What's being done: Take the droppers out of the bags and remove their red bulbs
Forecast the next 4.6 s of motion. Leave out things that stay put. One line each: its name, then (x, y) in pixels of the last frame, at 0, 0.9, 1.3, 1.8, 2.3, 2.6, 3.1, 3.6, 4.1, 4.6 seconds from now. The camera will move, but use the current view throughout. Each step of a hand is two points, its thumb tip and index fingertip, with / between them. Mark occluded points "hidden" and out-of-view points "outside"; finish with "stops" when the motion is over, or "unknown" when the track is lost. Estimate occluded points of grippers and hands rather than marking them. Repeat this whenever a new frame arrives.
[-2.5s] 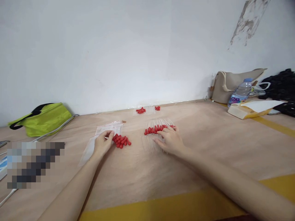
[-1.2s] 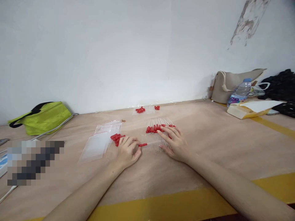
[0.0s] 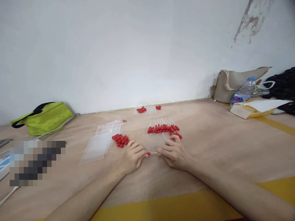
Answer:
red dropper bulb: (148, 153) (116, 130) (119, 135) (118, 135) hidden hidden hidden hidden hidden hidden
clear glass dropper tube: (155, 153) (155, 134) (151, 141) (151, 144) hidden hidden hidden hidden hidden hidden
red dropper bulb: (149, 131) (149, 131) (149, 131) (149, 131) (149, 131) (150, 129) (146, 145) (147, 150) (148, 154) (120, 130)
clear glass dropper tube: hidden hidden hidden hidden (151, 124) (153, 123) (155, 140) (154, 150) (154, 153) (163, 138)
left hand: (148, 154)/(148, 155) (116, 132)/(114, 129) (118, 132)/(119, 134) (115, 130)/(116, 131) (141, 130)/(139, 130) (154, 128)/(149, 130) (144, 147)/(143, 147) (147, 152)/(148, 147) (144, 152)/(144, 154) (118, 133)/(121, 128)
right hand: (160, 152)/(160, 154) (159, 136)/(156, 136) (152, 142)/(155, 142) (152, 142)/(157, 139) (172, 132)/(172, 132) (175, 133)/(173, 133) (163, 147)/(161, 133) (159, 150)/(157, 149) (162, 152)/(162, 153) (165, 140)/(160, 138)

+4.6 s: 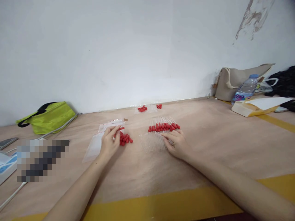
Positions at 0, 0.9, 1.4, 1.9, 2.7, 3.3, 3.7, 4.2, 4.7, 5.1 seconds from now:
red dropper bulb: (121, 129) (118, 134) hidden hidden hidden hidden hidden hidden hidden hidden
clear glass dropper tube: (163, 136) (153, 140) hidden hidden hidden hidden hidden hidden hidden hidden
red dropper bulb: (150, 130) (150, 130) (150, 130) (150, 128) (147, 145) (149, 151) (148, 152) (140, 143) (118, 128) (116, 134)
clear glass dropper tube: hidden hidden (152, 123) (152, 122) (155, 145) (155, 150) (155, 151) (160, 140) (149, 136) (143, 143)
left hand: (119, 132)/(122, 126) (120, 134)/(120, 132) (130, 130)/(129, 131) (150, 129)/(147, 132) (143, 147)/(143, 146) (147, 151)/(148, 152) (146, 151)/(148, 153) (137, 144)/(141, 142) (118, 131)/(117, 126) (121, 132)/(121, 132)
right hand: (165, 138)/(160, 136) (151, 145)/(155, 142) (167, 130)/(167, 131) (172, 134)/(171, 134) (160, 146)/(156, 142) (160, 149)/(159, 151) (161, 150)/(160, 152) (166, 142)/(163, 141) (152, 139)/(149, 138) (142, 143)/(145, 143)

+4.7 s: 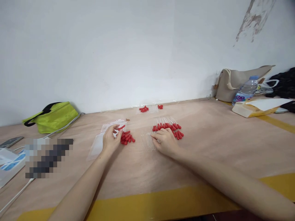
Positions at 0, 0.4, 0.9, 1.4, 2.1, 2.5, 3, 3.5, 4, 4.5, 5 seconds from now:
red dropper bulb: (121, 128) (119, 133) hidden hidden hidden hidden hidden hidden hidden hidden hidden
clear glass dropper tube: (151, 136) (145, 142) (147, 144) hidden hidden hidden hidden hidden hidden hidden hidden
red dropper bulb: (154, 129) (154, 129) (154, 129) (154, 129) (155, 127) (154, 127) (149, 130) (152, 145) (153, 150) (151, 151) (120, 126)
clear glass dropper tube: hidden hidden hidden (156, 121) (157, 121) (156, 121) (156, 124) (159, 145) (159, 150) (160, 151) (163, 134)
left hand: (121, 130)/(120, 125) (124, 132)/(123, 131) (119, 130)/(121, 130) (152, 134)/(150, 132) (158, 129)/(154, 129) (154, 126)/(152, 123) (148, 133)/(150, 129) (150, 147)/(154, 144) (152, 150)/(151, 152) (146, 150)/(148, 152) (120, 128)/(121, 124)
right hand: (154, 138)/(151, 137) (144, 142)/(146, 142) (148, 137)/(153, 136) (179, 129)/(182, 138) (178, 131)/(179, 138) (178, 130)/(178, 137) (175, 133)/(174, 124) (163, 147)/(160, 145) (163, 150)/(163, 151) (168, 150)/(167, 151) (167, 136)/(162, 135)

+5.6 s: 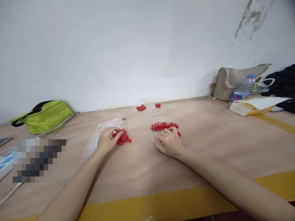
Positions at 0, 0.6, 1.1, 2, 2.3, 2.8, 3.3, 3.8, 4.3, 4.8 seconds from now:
red dropper bulb: (153, 128) (153, 128) (153, 128) (153, 126) (147, 124) (147, 143) (147, 149) (134, 137) (116, 127) (121, 133)
clear glass dropper tube: hidden hidden (154, 121) (154, 120) (151, 115) (155, 143) (153, 150) (155, 141) (151, 133) (144, 140)
left hand: (121, 132)/(120, 131) (138, 143)/(140, 140) (144, 150)/(147, 143) (154, 127)/(150, 130) (146, 127)/(146, 128) (144, 145)/(146, 144) (148, 149)/(147, 149) (132, 140)/(136, 136) (116, 130)/(113, 126) (125, 133)/(124, 132)
right hand: (155, 142)/(156, 140) (152, 148)/(155, 139) (156, 152)/(156, 141) (168, 128)/(168, 131) (168, 130)/(166, 124) (157, 145)/(155, 143) (156, 149)/(157, 150) (160, 142)/(160, 141) (153, 136)/(151, 135) (141, 149)/(145, 145)

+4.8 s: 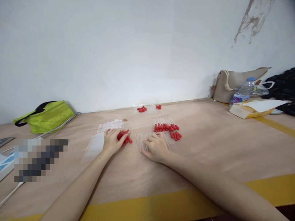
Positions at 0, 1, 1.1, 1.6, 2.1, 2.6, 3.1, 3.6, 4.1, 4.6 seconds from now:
red dropper bulb: (155, 130) (155, 130) (155, 130) (153, 122) (147, 144) (151, 148) (151, 152) (150, 153) (128, 130) (123, 134)
clear glass dropper tube: hidden hidden (157, 122) (156, 114) (157, 144) (156, 148) (156, 152) (156, 153) (164, 134) (162, 139)
left hand: (126, 134)/(125, 133) (142, 131)/(140, 131) (151, 130)/(148, 130) (153, 124)/(151, 126) (143, 146)/(144, 144) (151, 151)/(152, 146) (150, 152)/(148, 154) (148, 153)/(148, 154) (126, 133)/(130, 128) (127, 134)/(128, 133)
right hand: (141, 150)/(146, 146) (173, 129)/(173, 130) (174, 129)/(173, 130) (175, 131)/(173, 131) (162, 147)/(158, 138) (159, 149)/(156, 147) (160, 152)/(159, 152) (162, 153)/(161, 153) (168, 136)/(163, 133) (163, 137)/(162, 137)

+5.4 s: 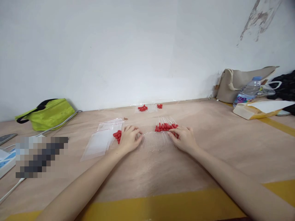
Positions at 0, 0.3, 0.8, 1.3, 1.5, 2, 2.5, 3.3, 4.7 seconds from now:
red dropper bulb: (156, 128) (157, 127) (146, 128) (150, 146) (151, 147) (151, 152) (141, 146) (129, 127) hidden
clear glass dropper tube: (157, 122) (158, 121) (153, 122) (157, 146) (157, 148) (157, 152) (168, 139) (167, 140) hidden
left hand: (143, 135)/(142, 134) (159, 128)/(155, 131) (145, 131)/(144, 131) (147, 148)/(147, 148) (152, 150)/(153, 144) (149, 152)/(150, 152) (141, 147)/(144, 148) (130, 127)/(129, 125) (160, 123)/(157, 128)
right hand: (170, 132)/(170, 133) (179, 128)/(178, 130) (176, 129)/(176, 122) (160, 148)/(157, 144) (160, 148)/(157, 147) (162, 150)/(159, 150) (171, 139)/(168, 139) (170, 138)/(169, 137) (180, 128)/(178, 131)

